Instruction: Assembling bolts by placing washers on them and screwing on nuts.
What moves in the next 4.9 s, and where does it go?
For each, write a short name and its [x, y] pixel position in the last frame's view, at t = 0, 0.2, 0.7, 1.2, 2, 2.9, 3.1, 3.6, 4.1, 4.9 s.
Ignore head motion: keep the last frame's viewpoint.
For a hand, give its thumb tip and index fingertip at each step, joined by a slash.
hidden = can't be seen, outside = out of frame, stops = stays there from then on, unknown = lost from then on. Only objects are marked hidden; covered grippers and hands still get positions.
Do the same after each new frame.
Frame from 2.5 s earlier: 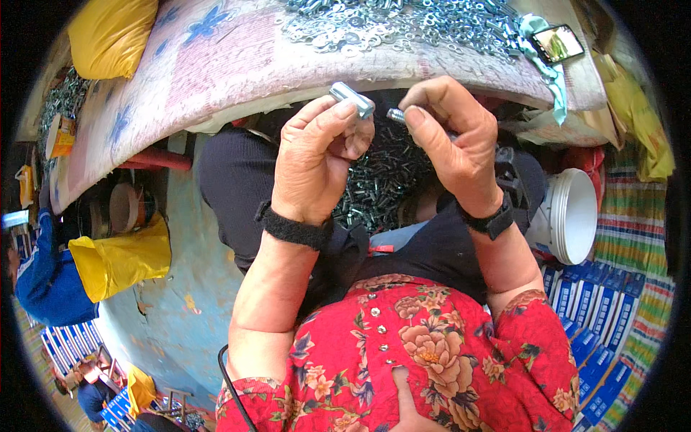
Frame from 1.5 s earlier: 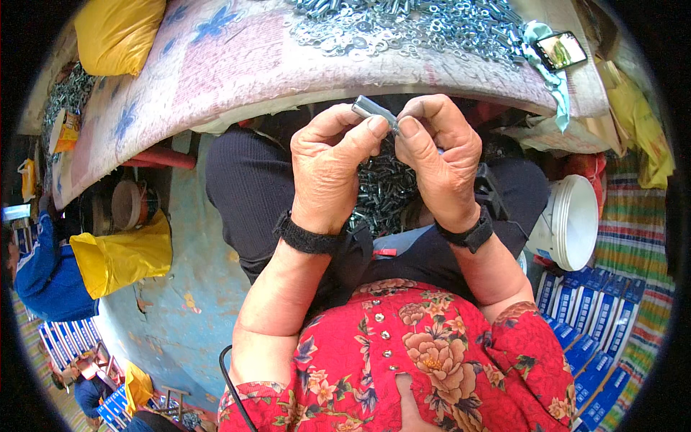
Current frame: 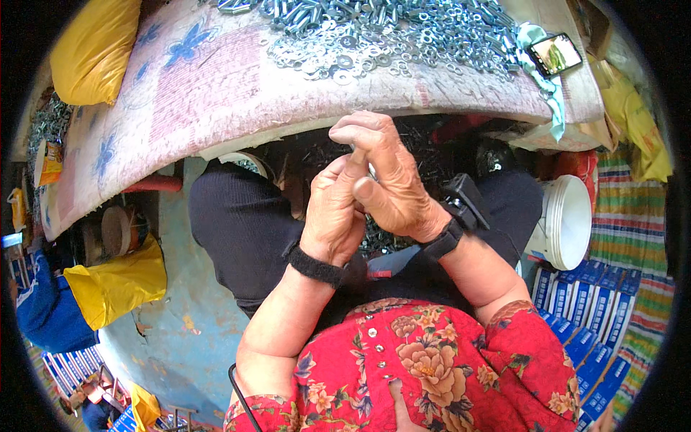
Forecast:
steel anchor sleeve: hidden [358, 166] [349, 159] [369, 156] [378, 130] hidden hidden hidden hidden hidden
threaded steel bolt: hidden [340, 144] [341, 136] [368, 133] [383, 121] [381, 121] [381, 120] [392, 122] [389, 138] [383, 149]
flat steel washer: [342, 77] [342, 77] hidden hidden hidden [379, 122] [379, 122] [388, 126] [385, 135] [379, 151]
steel hex nut: hidden hidden hidden hidden hidden hidden hidden [396, 113] [393, 124] [390, 144]
left hand: [357, 154]/[371, 156] [349, 149]/[364, 151] [339, 145]/[355, 136] [365, 139]/[378, 137] [378, 139]/[389, 133] [378, 139]/[383, 131] [377, 138]/[384, 130] [386, 139]/[392, 128] [391, 149]/[394, 134] [379, 166]/[383, 156]
right hand: [354, 164]/[353, 127] [356, 90]/[360, 78] [347, 83]/[346, 73] [373, 126]/[368, 113] [391, 101]/[396, 100] [429, 46]/[422, 36] [430, 44]/[429, 35] [408, 119]/[403, 101] [391, 123]/[418, 124] [389, 157]/[389, 141]

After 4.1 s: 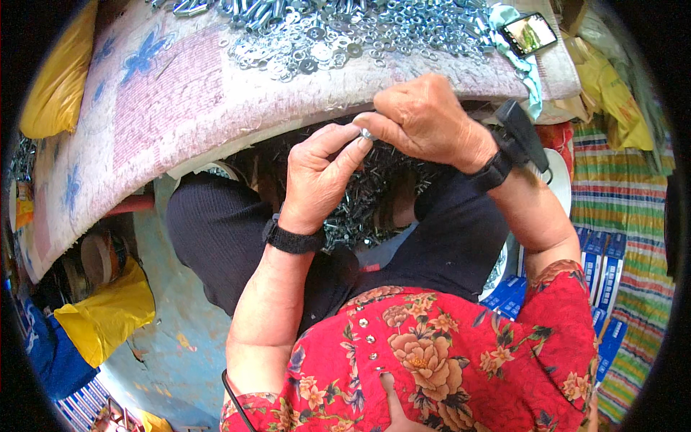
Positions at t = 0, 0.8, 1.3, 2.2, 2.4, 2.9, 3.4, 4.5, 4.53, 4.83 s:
threaded steel bolt: [366, 134] [362, 148] hidden hidden hidden hidden hidden hidden hidden hidden
flat steel washer: [363, 134] [358, 151] hidden hidden hidden hidden hidden hidden hidden hidden
steel hex nut: [371, 120] [370, 142] hidden hidden hidden hidden hidden hidden hidden hidden
threaded steel bolt: hidden hidden hidden [351, 130] [332, 134] [352, 139] [350, 136] [355, 146] stops
left hand: [370, 146]/[371, 130] [359, 165]/[361, 154] [362, 160]/[359, 137] [326, 122]/[339, 120] [335, 124]/[343, 120] [357, 134]/[359, 126] [353, 134]/[356, 123] [345, 160]/[353, 144] [350, 159]/[358, 146] [357, 152]/[365, 140]
right hand: [369, 119]/[397, 117] [370, 156]/[368, 139] [352, 21]/[363, 10] [364, 175]/[374, 174] [391, 180]/[409, 177] [465, 181]/[486, 171] [464, 178]/[477, 180] [464, 186]/[480, 186] [463, 187]/[479, 187] [459, 190]/[472, 188]

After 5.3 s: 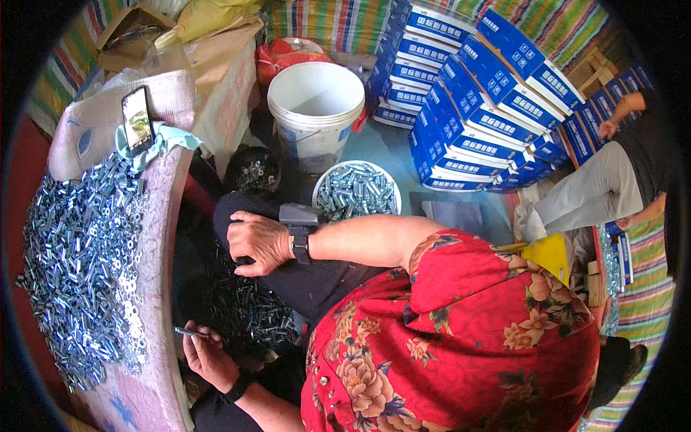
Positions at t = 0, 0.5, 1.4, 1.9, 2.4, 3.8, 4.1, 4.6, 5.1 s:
threaded steel bolt: [191, 333] [194, 330] [195, 332] [177, 324] [156, 313] [171, 317] stops
steel anchor sleeve: hidden hidden hidden hidden hidden [153, 292] [155, 302] [148, 305] [156, 310]
right hand: [240, 274]/[242, 262] [238, 279]/[241, 266] [238, 280]/[243, 267] [239, 279]/[243, 266] [225, 250]/[218, 244] [154, 287]/[144, 286] [155, 297]/[147, 297] [146, 302]/[139, 300] [159, 305]/[141, 304]

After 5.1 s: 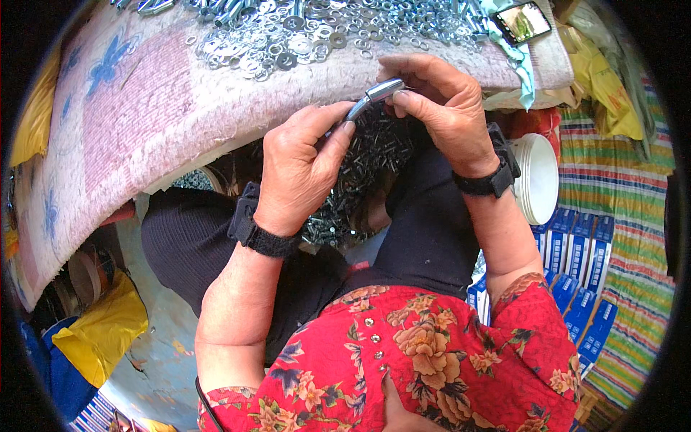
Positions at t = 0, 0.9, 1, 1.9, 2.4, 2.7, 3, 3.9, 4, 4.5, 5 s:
threaded steel bolt: [358, 109] [353, 113] [354, 115] [363, 116] [376, 124] [343, 95] [337, 90] [345, 93] [348, 88] [370, 98] [378, 105]
steel anchor sleeve: [384, 90] [378, 101] [377, 103] [390, 101] [356, 108] [338, 113] [332, 109] [340, 110] [344, 102] [359, 110] [372, 113]
flat steel washer: hidden hidden hidden hidden hidden hidden hidden hidden hidden [407, 77] [389, 94]
left hand: [348, 128]/[351, 106] [343, 129]/[347, 105] [345, 130]/[349, 107] [347, 135]/[352, 114] [358, 148]/[354, 107] [344, 126]/[344, 108] [336, 124]/[339, 106] [344, 124]/[349, 110] [344, 117]/[351, 107] [365, 126]/[365, 106] [369, 125]/[369, 104]
right hand: [398, 98]/[386, 63] [387, 109]/[395, 70] [384, 112]/[390, 75] [406, 100]/[396, 84] [367, 126]/[368, 111] [378, 40]/[378, 32] [381, 33]/[387, 32] [371, 43]/[380, 41] [376, 35]/[376, 33] [394, 78]/[382, 80] [392, 72]/[363, 78]

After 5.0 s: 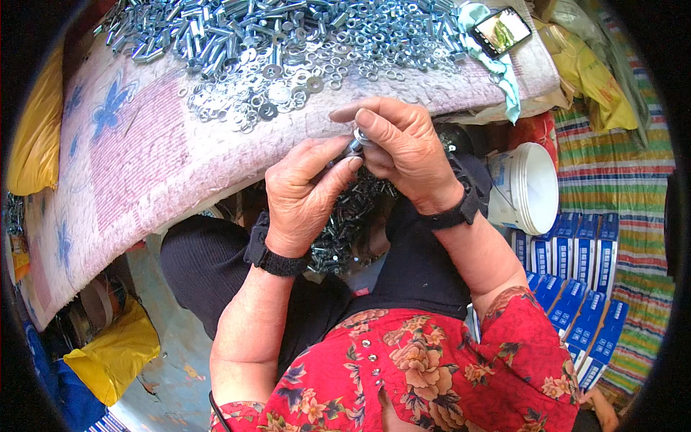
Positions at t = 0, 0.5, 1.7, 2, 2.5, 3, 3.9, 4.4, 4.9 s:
threaded steel bolt: [356, 145] [338, 119] [350, 138] [358, 153] [334, 129] [375, 207] hidden hidden hidden
flat steel washer: [362, 136] [336, 130] [348, 144] [358, 156] [331, 139] hidden hidden hidden hidden
steel hex nut: hidden hidden [349, 133] [355, 152] [334, 129] [377, 207] hidden hidden hidden
threaded steel bolt: hidden hidden hidden hidden hidden hidden [279, 33] [312, 40] [341, 139]
left hand: [349, 164]/[348, 144] [334, 146]/[343, 134] [342, 161]/[347, 145] [353, 170]/[353, 151] [325, 158]/[337, 149] [367, 212]/[365, 191] [330, 161]/[337, 150] [307, 144]/[320, 129] [337, 166]/[346, 163]
right hand: [362, 115]/[337, 123] [374, 48]/[375, 44] [354, 136]/[350, 102] [345, 123]/[346, 98] [358, 256]/[344, 221] [374, 194]/[380, 180] [312, 51]/[288, 50] [309, 39]/[307, 21] [338, 104]/[337, 94]

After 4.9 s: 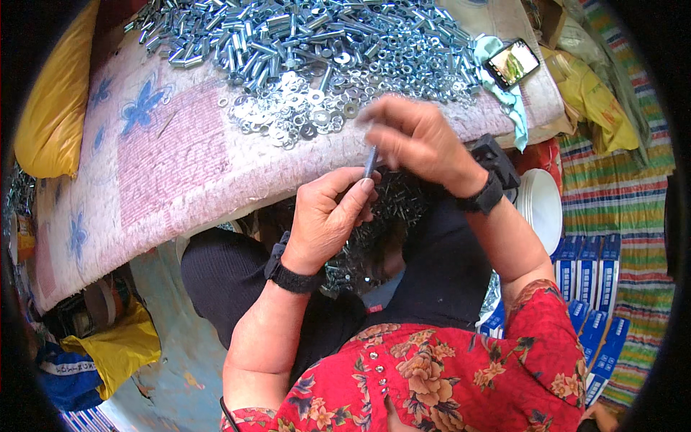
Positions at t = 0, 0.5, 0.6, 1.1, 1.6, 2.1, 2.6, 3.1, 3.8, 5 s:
threaded steel bolt: [371, 162] [348, 147] [345, 146] [349, 143] [377, 168] [358, 149] [350, 146] [379, 161] [391, 166] [385, 155]
steel anchor sleeve: hidden hidden hidden hidden [395, 152] [348, 168] [345, 165] [372, 176] [385, 180] [374, 170]
flat steel washer: hidden hidden hidden hidden hidden [325, 86] [352, 133] [376, 169] [387, 172] [380, 164]
left hand: [368, 186]/[375, 184] [348, 169]/[362, 175] [346, 169]/[360, 174] [349, 166]/[362, 171] [369, 186]/[377, 182] [346, 183]/[354, 175] [336, 175]/[353, 176] [372, 182]/[384, 181] [382, 185]/[391, 179] [372, 177]/[384, 174]
right hand: [373, 130]/[372, 121] [362, 65]/[356, 51] [371, 61]/[365, 48] [367, 53]/[364, 46] [408, 152]/[394, 140] [331, 91]/[330, 87] [360, 130]/[360, 122] [416, 132]/[410, 121] [400, 166]/[401, 156] [406, 139]/[397, 122]

